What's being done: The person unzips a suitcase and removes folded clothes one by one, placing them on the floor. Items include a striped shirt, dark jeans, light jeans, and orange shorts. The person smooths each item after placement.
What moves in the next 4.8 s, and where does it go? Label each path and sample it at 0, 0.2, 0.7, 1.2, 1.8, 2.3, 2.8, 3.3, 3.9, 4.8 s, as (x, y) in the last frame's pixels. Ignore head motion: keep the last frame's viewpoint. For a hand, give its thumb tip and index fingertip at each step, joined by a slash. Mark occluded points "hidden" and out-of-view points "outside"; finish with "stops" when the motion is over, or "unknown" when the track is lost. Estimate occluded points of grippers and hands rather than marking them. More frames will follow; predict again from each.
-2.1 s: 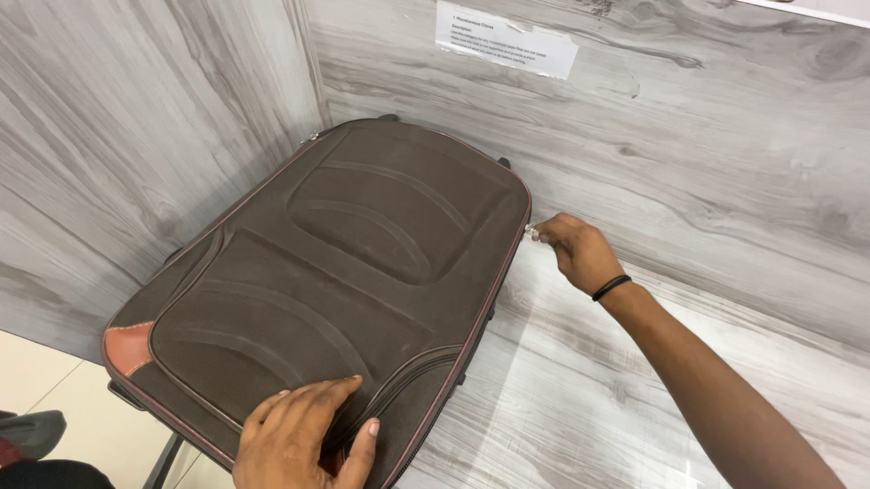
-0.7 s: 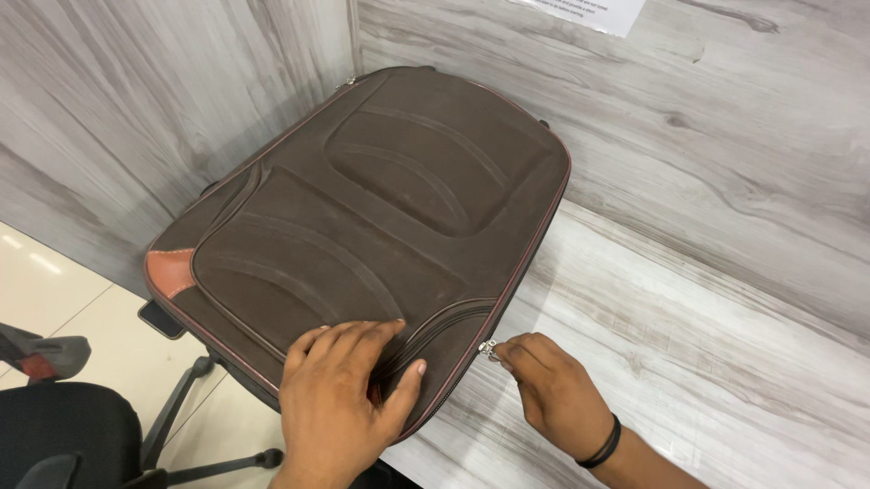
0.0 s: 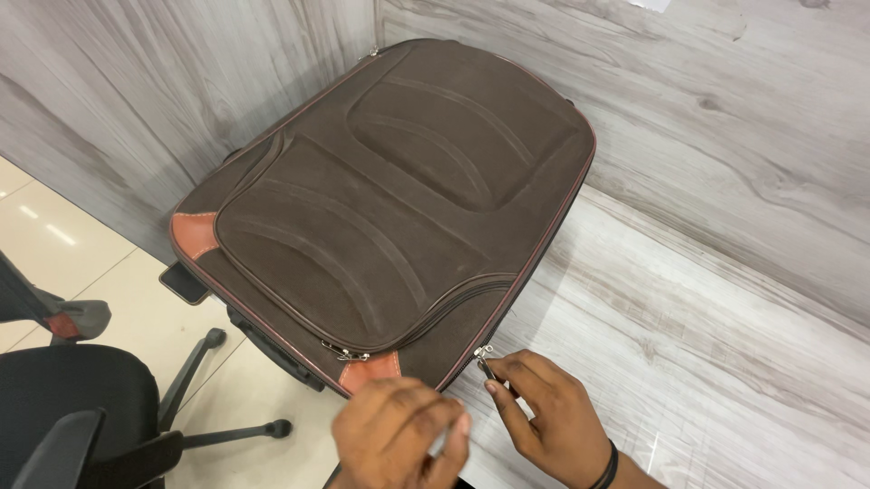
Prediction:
brown suitcase: (391, 201) (389, 205) (398, 207) (408, 207) (403, 209) (408, 216) (416, 212) (404, 213) (412, 215) (427, 202)
left hand: (468, 410)/(453, 405) (512, 462)/(503, 444) (489, 371)/(509, 374) (485, 381)/(470, 415) (470, 397)/(453, 437) (412, 445)/outside (365, 454)/(346, 486) (262, 376)/(247, 409) (200, 313)/(188, 344) (170, 215)/(175, 248)
right hand: (491, 386)/(486, 366) (494, 380)/(495, 366) (500, 399)/(495, 381) (504, 330)/(489, 322) (483, 334)/(488, 316) (490, 318)/(494, 312) (497, 308)/(509, 313) (495, 315)/(511, 314) (520, 308)/(540, 303) (566, 174)/(599, 161)

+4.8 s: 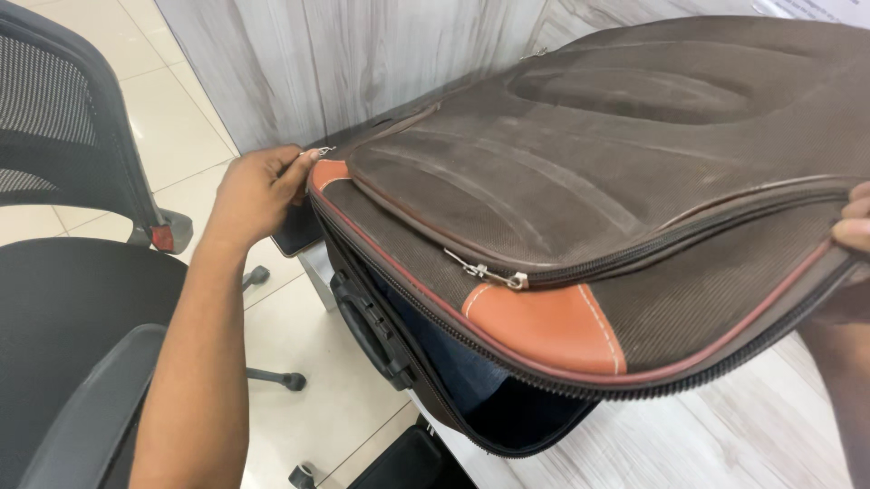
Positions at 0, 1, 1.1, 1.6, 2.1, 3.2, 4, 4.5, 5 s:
brown suitcase: (571, 217) (472, 213) (474, 213) (459, 216) (450, 207) (411, 186) stops
blue and white striped shirt: hidden (526, 153) (526, 153) (526, 153) (526, 153) (526, 153) (600, 117) (787, 114) outside
left hand: (313, 154)/(300, 188) (294, 134)/(297, 119) (292, 128)/(297, 118) (272, 96)/(286, 113) (284, 92)/(256, 80) (551, 225)/(549, 148) (545, 125)/(555, 109) (656, 66)/(692, 70) (797, 173)/(812, 129)
right hand: (746, 232)/(796, 230) outside (531, 19)/(560, 8) (497, 62)/outside (521, 131)/(506, 63) (596, 192)/(608, 148) (602, 190)/(617, 152) (682, 174)/(668, 157) (794, 303)/(702, 269)

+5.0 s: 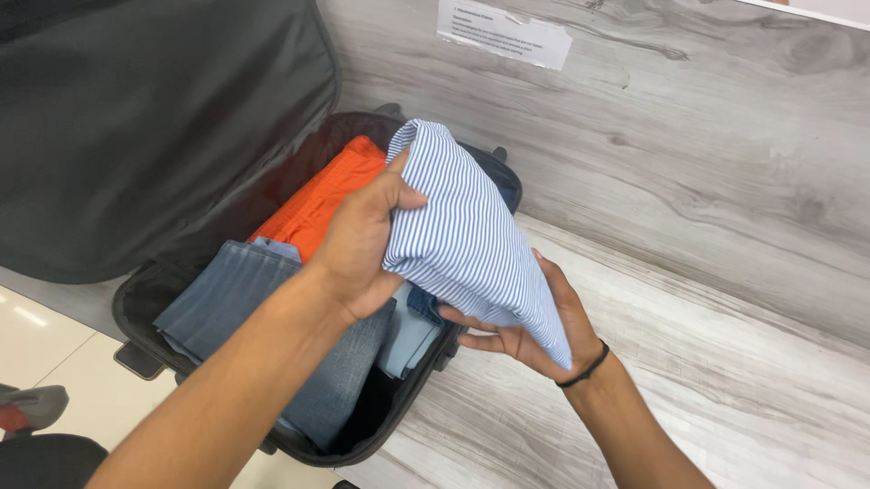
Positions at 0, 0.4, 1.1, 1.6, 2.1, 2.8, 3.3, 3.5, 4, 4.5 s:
blue and white striped shirt: (469, 238) (572, 359) (662, 398) (629, 390) (619, 405) (613, 403) (616, 405) (618, 406) (600, 413) (596, 412)
left hand: (418, 194)/(452, 142) (510, 357)/(525, 264) (620, 389)/(611, 314) (595, 407)/(581, 343) (615, 435)/(607, 376) (621, 459)/(600, 388) (623, 462)/(597, 384) (635, 444)/(609, 362) (648, 384)/(619, 321) (649, 384)/(616, 320)
right hand: (540, 259)/(476, 256) (665, 376)/(628, 370) (756, 433)/(735, 371) (690, 446)/(718, 405) (676, 451)/(731, 412) (653, 431)/(685, 388) (618, 390)/(646, 349) stops

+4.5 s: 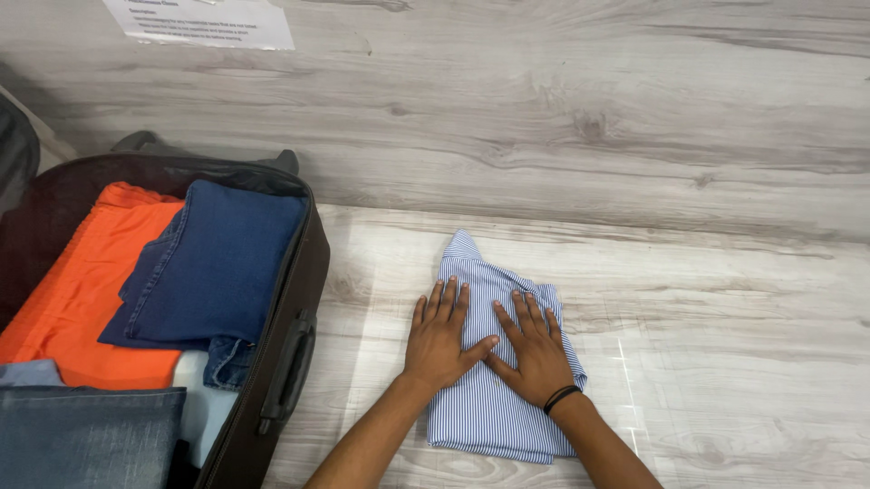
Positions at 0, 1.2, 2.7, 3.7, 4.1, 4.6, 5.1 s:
blue and white striped shirt: (496, 360) (480, 443) stops
folded dark blue jeans: (215, 269) (215, 269) (216, 256) (200, 261) (151, 255) (91, 226) (177, 221)
left hand: (500, 341)/(462, 285) (388, 422)/(327, 332) (160, 265)/(128, 244) (146, 264)/(146, 241) (73, 242)/(80, 206) outside (82, 243)/(84, 202)
right hand: (484, 355)/(497, 303) (414, 349)/(424, 293) (257, 260)/(262, 208) (258, 244)/(258, 191) (220, 226)/(233, 168) (162, 219)/(179, 236) (245, 229)/(263, 188)

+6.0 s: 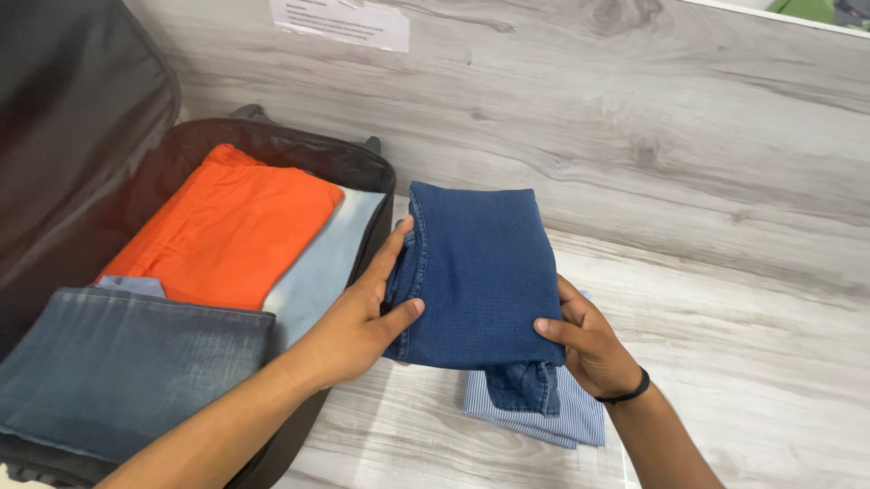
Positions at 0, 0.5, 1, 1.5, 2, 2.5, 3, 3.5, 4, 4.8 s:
folded dark blue jeans: (478, 281) (551, 313) (564, 339) (559, 348) (558, 344) (559, 345) (550, 342) (548, 335) (549, 324) (549, 323)
left hand: (420, 305)/(407, 217) (508, 333)/(501, 253) (519, 355)/(511, 293) (519, 367)/(493, 310) (514, 364)/(509, 312) (552, 359)/(547, 305) (545, 354)/(527, 306) (545, 347)/(529, 299) (544, 335)/(529, 288) (545, 332)/(529, 286)
right hand: (538, 322)/(527, 271) (602, 360)/(593, 309) (601, 377)/(602, 336) (588, 390)/(618, 342) (582, 391)/(602, 344) (566, 357)/(584, 307) (550, 348)/(564, 307) (550, 342)/(565, 302) (549, 330)/(565, 289) (549, 329)/(564, 288)

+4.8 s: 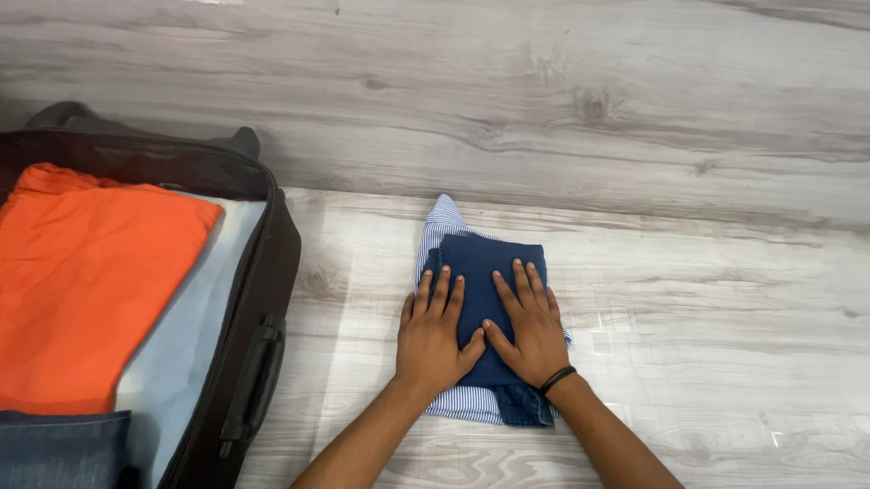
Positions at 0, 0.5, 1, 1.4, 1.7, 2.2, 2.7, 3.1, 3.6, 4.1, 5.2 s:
left hand: (479, 331)/(457, 278) (480, 333)/(456, 279) (482, 335)/(456, 280) (478, 374)/(436, 314) (468, 383)/(429, 323) (466, 380)/(428, 321) (465, 378)/(427, 321) (464, 381)/(425, 320) (426, 439)/(374, 354) outside/(64, 452) outside
right hand: (485, 324)/(498, 273) (490, 333)/(499, 286) (481, 367)/(499, 311) (482, 367)/(501, 311) (482, 368)/(501, 311) (482, 367)/(500, 310) (482, 366)/(500, 309) (482, 362)/(498, 308) (426, 390)/(434, 324) outside/(136, 474) outside/(4, 425)

